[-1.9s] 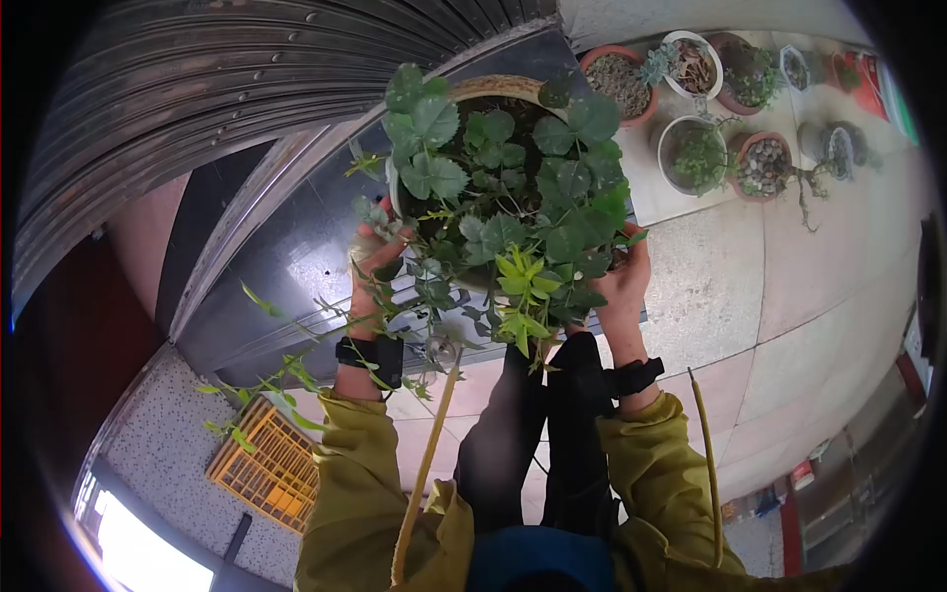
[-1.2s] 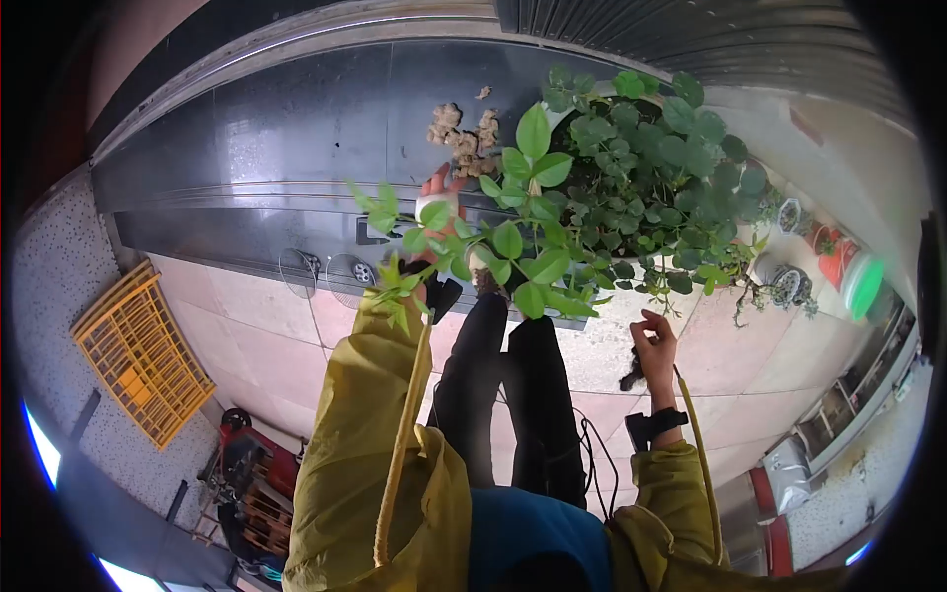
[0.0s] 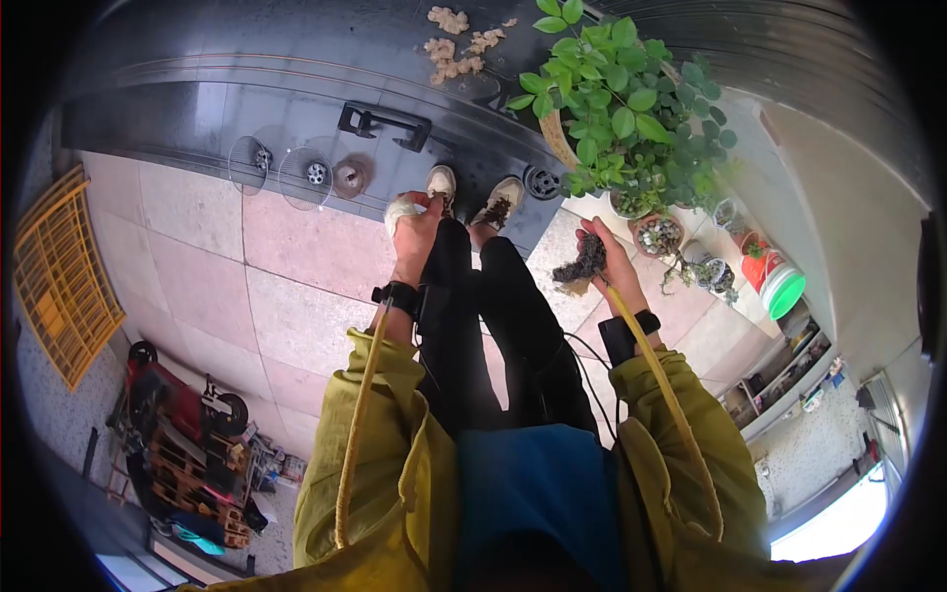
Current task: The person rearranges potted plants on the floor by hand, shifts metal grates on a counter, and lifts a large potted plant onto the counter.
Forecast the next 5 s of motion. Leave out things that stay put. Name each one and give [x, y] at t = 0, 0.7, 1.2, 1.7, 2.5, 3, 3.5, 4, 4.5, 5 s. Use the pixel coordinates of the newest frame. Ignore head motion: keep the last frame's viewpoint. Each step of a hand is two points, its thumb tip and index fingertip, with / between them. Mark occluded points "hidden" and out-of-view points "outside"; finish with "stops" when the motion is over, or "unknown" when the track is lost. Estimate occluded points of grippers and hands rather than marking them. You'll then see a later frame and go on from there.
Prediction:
dark gray scrubbing rag: [582, 263] [625, 363] [631, 439] [655, 442] [677, 416] [709, 390] [719, 364] [692, 299] [635, 268] [652, 265]
left hand: [441, 197]/[426, 188] [453, 301]/[444, 278] [456, 378]/[451, 367] [517, 378]/[508, 364] [522, 399]/[521, 399] [559, 404]/[551, 396] [574, 395]/[564, 388] [611, 309]/[605, 300] [627, 238]/[630, 234] [644, 148]/[650, 145]
right hand: [599, 220]/[585, 221] [653, 344]/[641, 338] [656, 433]/[651, 428] [674, 437]/[669, 433] [698, 405]/[691, 399] [723, 374]/[716, 372] [730, 346]/[725, 345] [702, 278]/[695, 276] [640, 247]/[632, 247] [655, 245]/[649, 245]

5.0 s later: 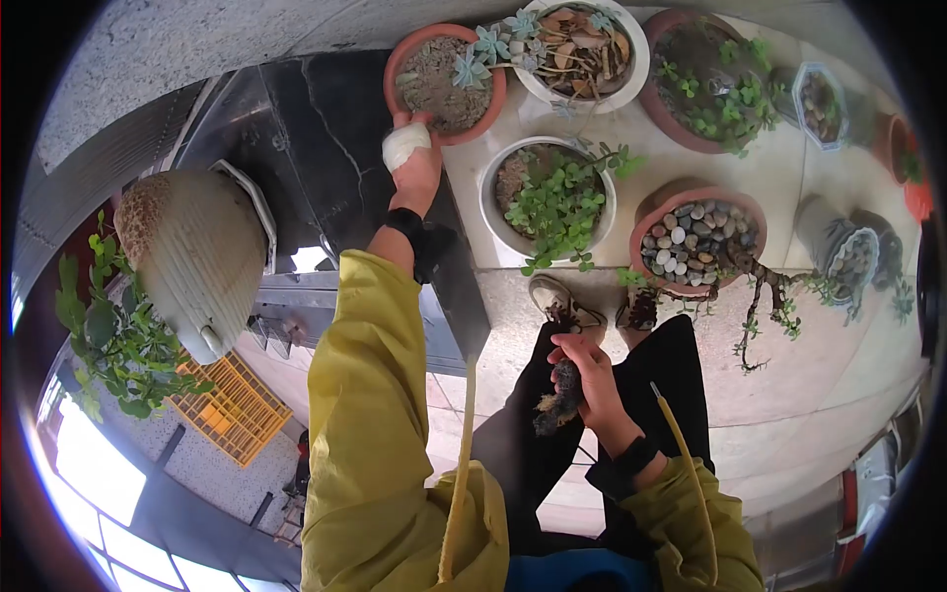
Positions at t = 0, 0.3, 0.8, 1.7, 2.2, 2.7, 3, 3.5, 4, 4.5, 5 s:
dark gray scrubbing rag: [559, 397] [570, 392] [570, 389] [569, 389] [567, 396] [567, 356] [561, 330] [553, 331] [553, 359] [579, 394] [570, 402]
white pot with small green plant: [547, 197] [547, 197] [547, 197] [547, 197] [547, 197] [547, 197] [549, 197] [534, 231] [523, 275] [519, 286] [523, 288]
left hand: [433, 130]/[433, 116] [437, 123]/[439, 109] [438, 122]/[438, 112] [436, 117]/[432, 112] [435, 117]/[436, 116] [473, 184]/[469, 168] [485, 203]/[476, 177] [482, 257]/[479, 231] [486, 299]/[481, 280] [469, 302]/[465, 285] [436, 151]/[426, 147]
right hand: [566, 338]/[556, 339] [574, 334]/[563, 335] [578, 328]/[566, 328] [576, 328]/[564, 328] [570, 334]/[559, 334] [572, 306]/[573, 291] [567, 283]/[578, 265] [560, 284]/[566, 274] [549, 322]/[557, 310] [583, 350]/[584, 346] [581, 356]/[577, 354]

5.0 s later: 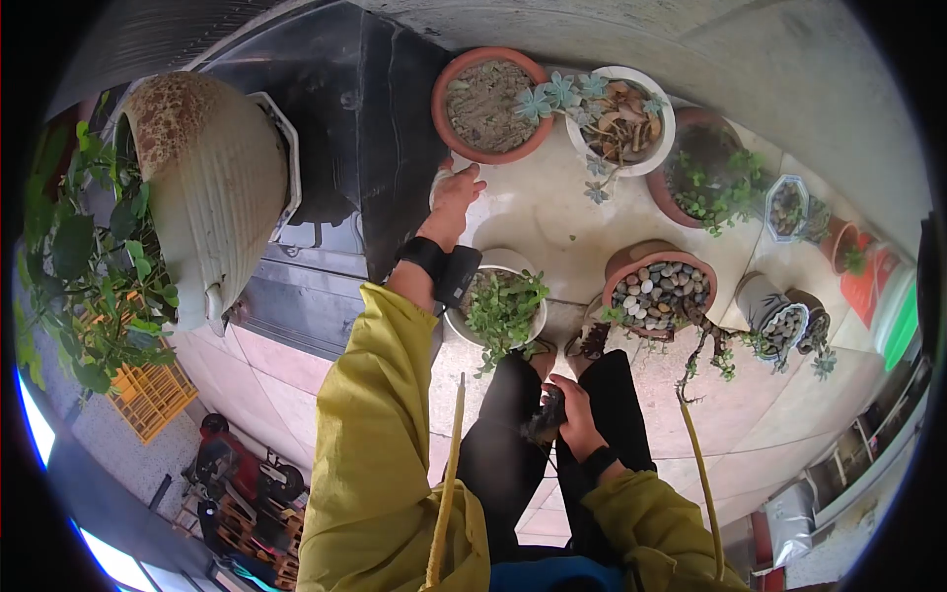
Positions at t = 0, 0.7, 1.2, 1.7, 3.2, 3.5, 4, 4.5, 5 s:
dark gray scrubbing rag: [545, 414] [547, 402] [546, 400] [547, 402] [637, 223] [638, 218] [597, 243] [565, 328] [556, 363]
terracotta pot of bare soil: [491, 105] [496, 113] [520, 177] [567, 223] [590, 231] stops
white pot with blue succulent and dry leaves: [620, 121] [620, 121] [620, 121] [620, 121] [620, 121] [621, 121] [550, 132] [517, 145] [546, 114]
left hand: [477, 165]/[460, 157] [485, 153]/[482, 152] [485, 204]/[483, 202] [524, 225]/[526, 202] [586, 134]/[578, 132] [592, 133]/[587, 137] [521, 157]/[525, 161] [494, 171]/[496, 171] [516, 133]/[515, 138]
right hand: [559, 375]/[553, 373] [561, 360]/[552, 360] [556, 361]/[547, 360] [560, 358]/[550, 359] [647, 175]/[651, 169] [646, 172]/[649, 163] [601, 189]/[605, 174] [563, 275]/[550, 267] [557, 313]/[543, 307]

